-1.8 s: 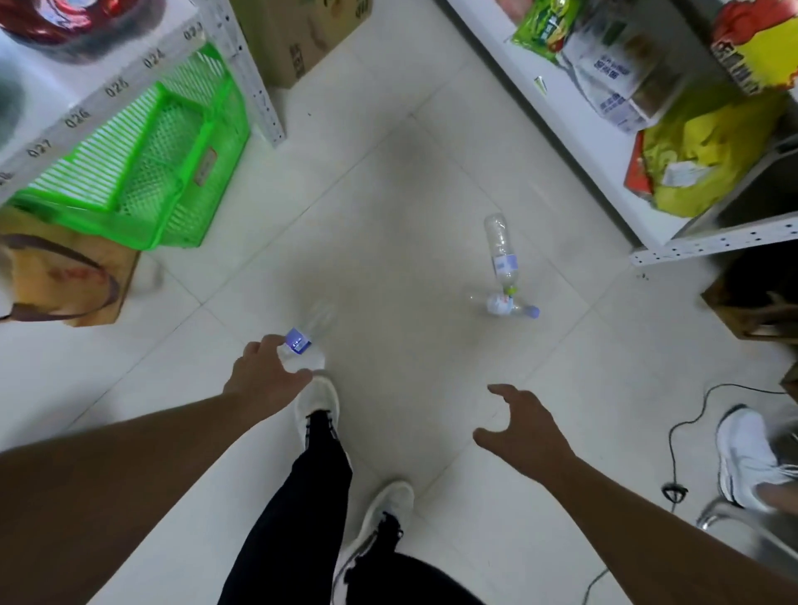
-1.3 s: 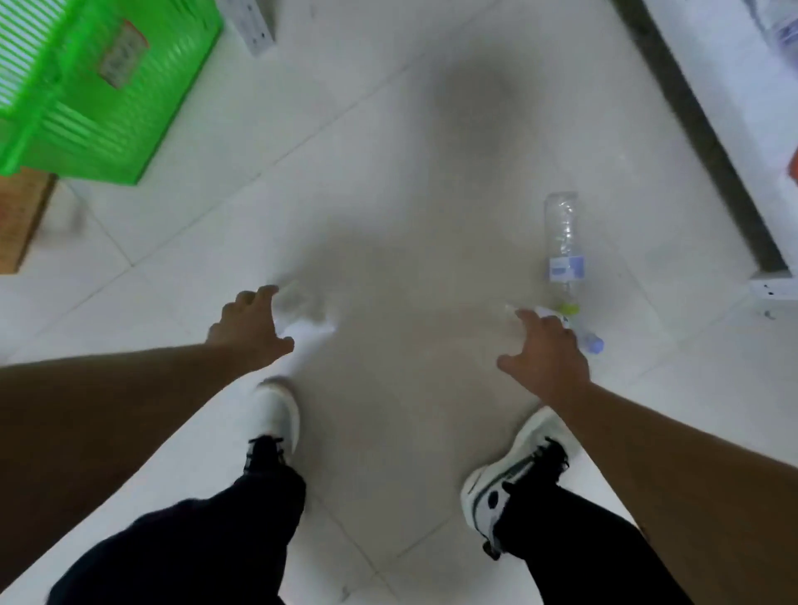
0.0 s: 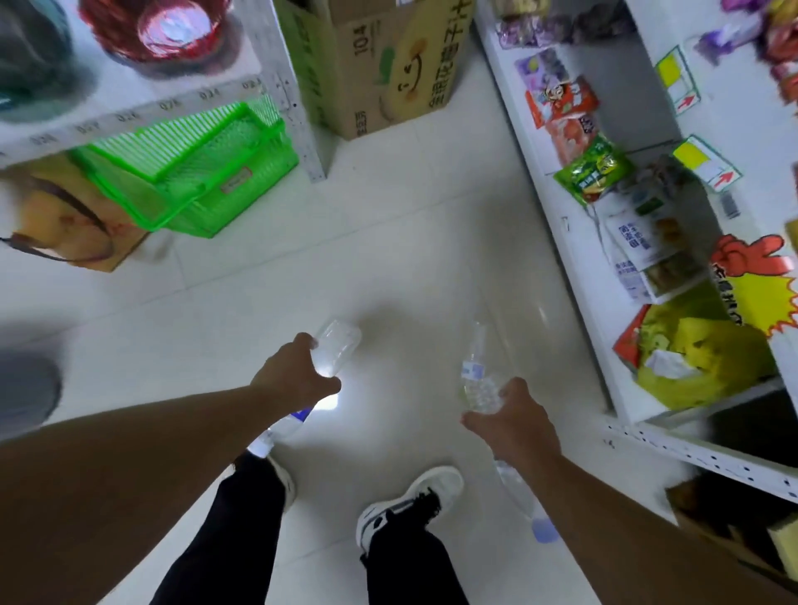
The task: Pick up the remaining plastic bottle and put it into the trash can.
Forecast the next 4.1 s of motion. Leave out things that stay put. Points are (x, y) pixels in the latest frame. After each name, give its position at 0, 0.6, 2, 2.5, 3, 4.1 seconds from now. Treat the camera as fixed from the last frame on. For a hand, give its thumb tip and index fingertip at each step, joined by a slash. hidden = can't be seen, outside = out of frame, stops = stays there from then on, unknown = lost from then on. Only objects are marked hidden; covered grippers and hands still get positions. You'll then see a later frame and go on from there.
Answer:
clear bottle with dark blue label and white cap: (309, 380) (90, 396) outside outside outside outside
clear bottle with white label and blue cap: (509, 459) (210, 353) outside outside outside outside
left hand: (335, 383)/(313, 345) (30, 374)/(9, 356) outside outside outside outside
right hand: (461, 415)/(497, 397) (143, 352)/(183, 304) outside outside outside outside

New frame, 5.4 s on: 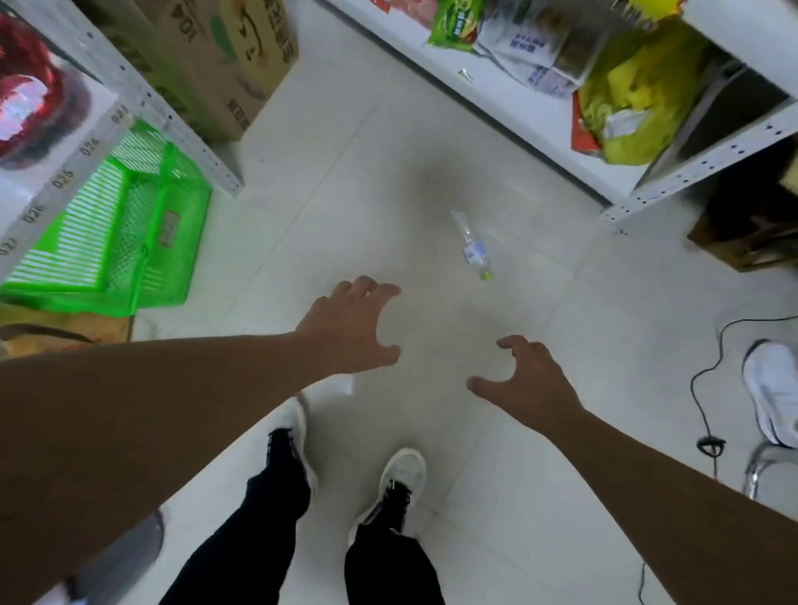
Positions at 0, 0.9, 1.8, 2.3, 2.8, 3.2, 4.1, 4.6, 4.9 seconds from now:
clear bottle with pale blue label and green cap: (473, 247) (473, 247) (421, 273) (202, 488) outside outside outside outside outside
left hand: (402, 349)/(398, 286) (443, 242)/(454, 206) (373, 304)/(372, 251) (163, 550)/(133, 492) outside outside outside outside outside
right hand: (469, 381)/(497, 343) (467, 254)/(495, 240) (456, 294)/(438, 249) (248, 494)/(216, 443) outside outside outside outside outside

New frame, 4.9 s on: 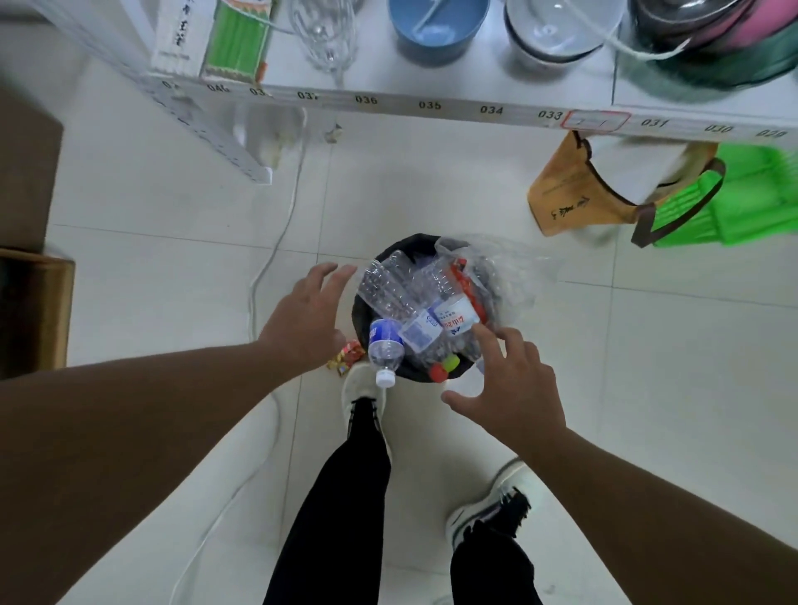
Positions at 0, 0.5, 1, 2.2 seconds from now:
red snack wrapper: (347, 357) (347, 357) (347, 357) (429, 340)
left hand: (336, 338)/(351, 268) (323, 427)/(306, 358) (348, 388)/(337, 349) (400, 356)/(404, 312)
right hand: (437, 394)/(475, 328) (431, 457)/(458, 379) (382, 441)/(398, 396) (466, 365)/(470, 343)

